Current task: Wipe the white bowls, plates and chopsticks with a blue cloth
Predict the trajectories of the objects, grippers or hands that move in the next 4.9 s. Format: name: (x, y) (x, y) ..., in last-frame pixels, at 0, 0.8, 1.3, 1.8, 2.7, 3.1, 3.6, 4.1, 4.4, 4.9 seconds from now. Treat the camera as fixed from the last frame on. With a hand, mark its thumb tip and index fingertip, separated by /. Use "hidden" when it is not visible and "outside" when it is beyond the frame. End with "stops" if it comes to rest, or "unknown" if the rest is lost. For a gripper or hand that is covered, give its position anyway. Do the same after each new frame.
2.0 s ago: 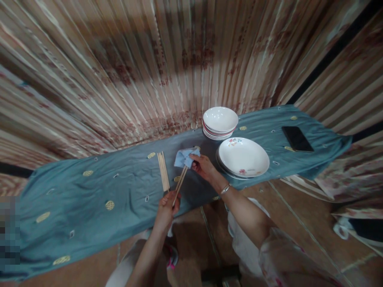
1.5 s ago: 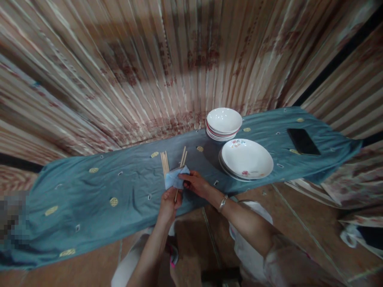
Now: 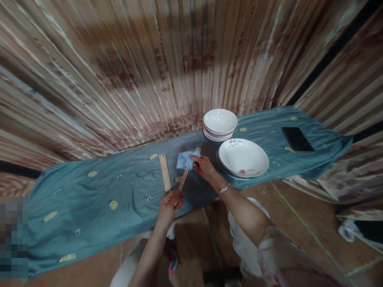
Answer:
light blue cloth: (187, 159) (191, 156) (183, 180) (188, 183) (200, 172) (197, 164) (199, 162) stops
pair of wooden chopsticks: (184, 178) (173, 177) (174, 189) (177, 187) (189, 159) (192, 159) (197, 154) stops
left hand: (180, 190)/(183, 196) (168, 196)/(167, 206) (171, 195)/(173, 194) (172, 190)/(174, 191) (195, 176)/(192, 163) (196, 173)/(196, 162) (200, 171)/(202, 160) stops
right hand: (187, 157)/(193, 159) (192, 159)/(189, 153) (183, 183)/(180, 180) (189, 185)/(188, 185) (195, 165)/(196, 167) (195, 164)/(198, 164) (201, 165)/(200, 164) stops

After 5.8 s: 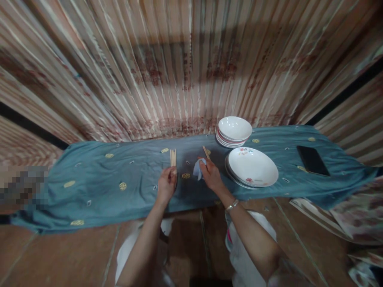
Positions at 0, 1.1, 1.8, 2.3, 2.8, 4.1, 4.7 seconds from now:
light blue cloth: (199, 168) (191, 174) (185, 177) (181, 174) (176, 168) (193, 158) (184, 168)
pair of wooden chopsticks: (172, 163) (172, 166) (168, 166) (168, 161) (187, 159) (198, 174) (194, 161)
left hand: (174, 174)/(176, 169) (172, 178)/(171, 175) (164, 178)/(165, 179) (168, 177)/(169, 179) (185, 174)/(185, 175) (196, 187)/(192, 190) (191, 182)/(189, 183)
right hand: (202, 161)/(198, 158) (190, 169)/(190, 169) (184, 172)/(187, 175) (182, 165)/(181, 172) (182, 170)/(183, 172) (198, 154)/(198, 156) (190, 164)/(188, 167)

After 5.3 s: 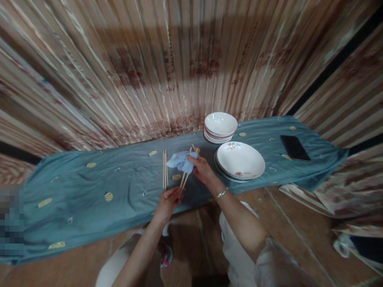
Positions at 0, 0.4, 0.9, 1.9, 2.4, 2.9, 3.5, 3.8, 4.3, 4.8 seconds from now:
light blue cloth: (183, 162) (183, 159) (169, 175) (182, 160) (185, 156) (172, 173) (172, 174) (177, 168) (181, 170) (174, 175)
pair of wooden chopsticks: (186, 173) (187, 174) (179, 164) (186, 174) (188, 172) (180, 163) (181, 162) (180, 161) (172, 159) (180, 161)
left hand: (183, 190)/(184, 190) (184, 193)/(185, 193) (178, 186)/(177, 189) (185, 188)/(187, 192) (186, 189)/(187, 194) (181, 183)/(182, 187) (180, 181)/(179, 187) (179, 179)/(180, 181) (174, 177)/(175, 178) (180, 181)/(178, 186)
right hand: (186, 157)/(186, 159) (189, 153)/(189, 157) (174, 169)/(174, 173) (186, 155)/(187, 158) (190, 150)/(191, 153) (176, 167)/(176, 171) (175, 171)/(176, 173) (181, 163)/(181, 167) (184, 160)/(175, 162) (176, 173)/(179, 173)

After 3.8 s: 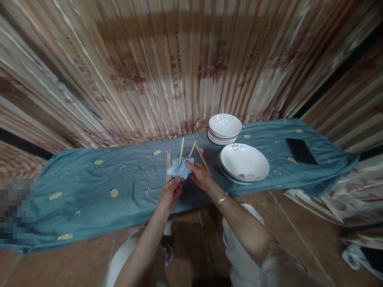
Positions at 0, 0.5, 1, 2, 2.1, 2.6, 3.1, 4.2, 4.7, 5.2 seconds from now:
light blue cloth: (181, 167) (185, 169) (177, 174) (190, 156) (187, 159) (178, 174) (178, 175) (181, 172) (192, 157) (195, 152)
pair of wooden chopsticks: (184, 160) (176, 158) (183, 161) (191, 173) (189, 174) (183, 162) (183, 162) (188, 159) (190, 173) (191, 171)
left hand: (182, 178)/(183, 181) (177, 176)/(178, 177) (183, 180)/(181, 185) (189, 190)/(190, 195) (189, 188)/(189, 194) (185, 182)/(184, 186) (184, 181)/(184, 185) (186, 183)/(185, 186) (187, 188)/(187, 194) (186, 191)/(185, 196)
right hand: (185, 163)/(185, 167) (188, 159)/(179, 161) (180, 172)/(182, 172) (195, 155)/(196, 156) (191, 158)/(193, 159) (180, 171)/(183, 172) (180, 173)/(180, 173) (184, 169)/(185, 170) (195, 155)/(197, 158) (201, 151)/(203, 152)

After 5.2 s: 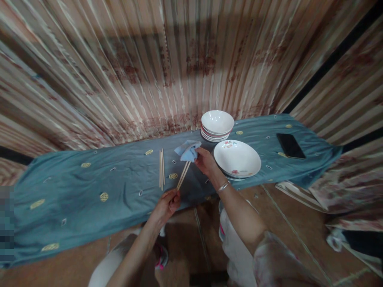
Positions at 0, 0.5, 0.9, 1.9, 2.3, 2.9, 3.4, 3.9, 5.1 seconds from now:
light blue cloth: (188, 151) (179, 159) (173, 169) (172, 172) (171, 173) (180, 166) (190, 154) (191, 151) (169, 176)
pair of wooden chopsticks: (184, 171) (182, 168) (180, 158) (179, 157) (178, 156) (184, 163) (185, 172) (186, 170) (177, 156)
left hand: (179, 192)/(178, 196) (180, 187)/(178, 192) (177, 183)/(176, 188) (179, 182)/(176, 183) (178, 180)/(174, 184) (181, 185)/(180, 190) (181, 189)/(180, 193) (180, 189)/(179, 194) (177, 183)/(174, 185)
right hand: (193, 149)/(196, 151) (184, 157)/(188, 160) (176, 167)/(178, 169) (175, 169)/(176, 170) (175, 171)/(175, 172) (183, 163)/(184, 164) (194, 153)/(196, 154) (197, 149)/(198, 150) (172, 173)/(175, 175)

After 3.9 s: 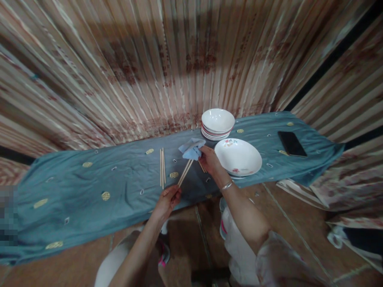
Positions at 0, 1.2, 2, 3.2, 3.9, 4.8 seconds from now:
light blue cloth: (191, 149) (170, 175) (178, 173) (195, 193) (195, 183) (169, 179)
pair of wooden chopsticks: (187, 168) (177, 155) (181, 151) (176, 183) (170, 178) (174, 161)
left hand: (181, 187)/(180, 192) (178, 181)/(175, 184) (171, 177)/(172, 184) (165, 183)/(169, 179) (150, 182)/(152, 181) (176, 180)/(176, 180)
right hand: (197, 148)/(199, 149) (173, 172)/(175, 174) (180, 169)/(180, 171) (191, 187)/(192, 191) (193, 176)/(194, 178) (170, 175)/(171, 175)

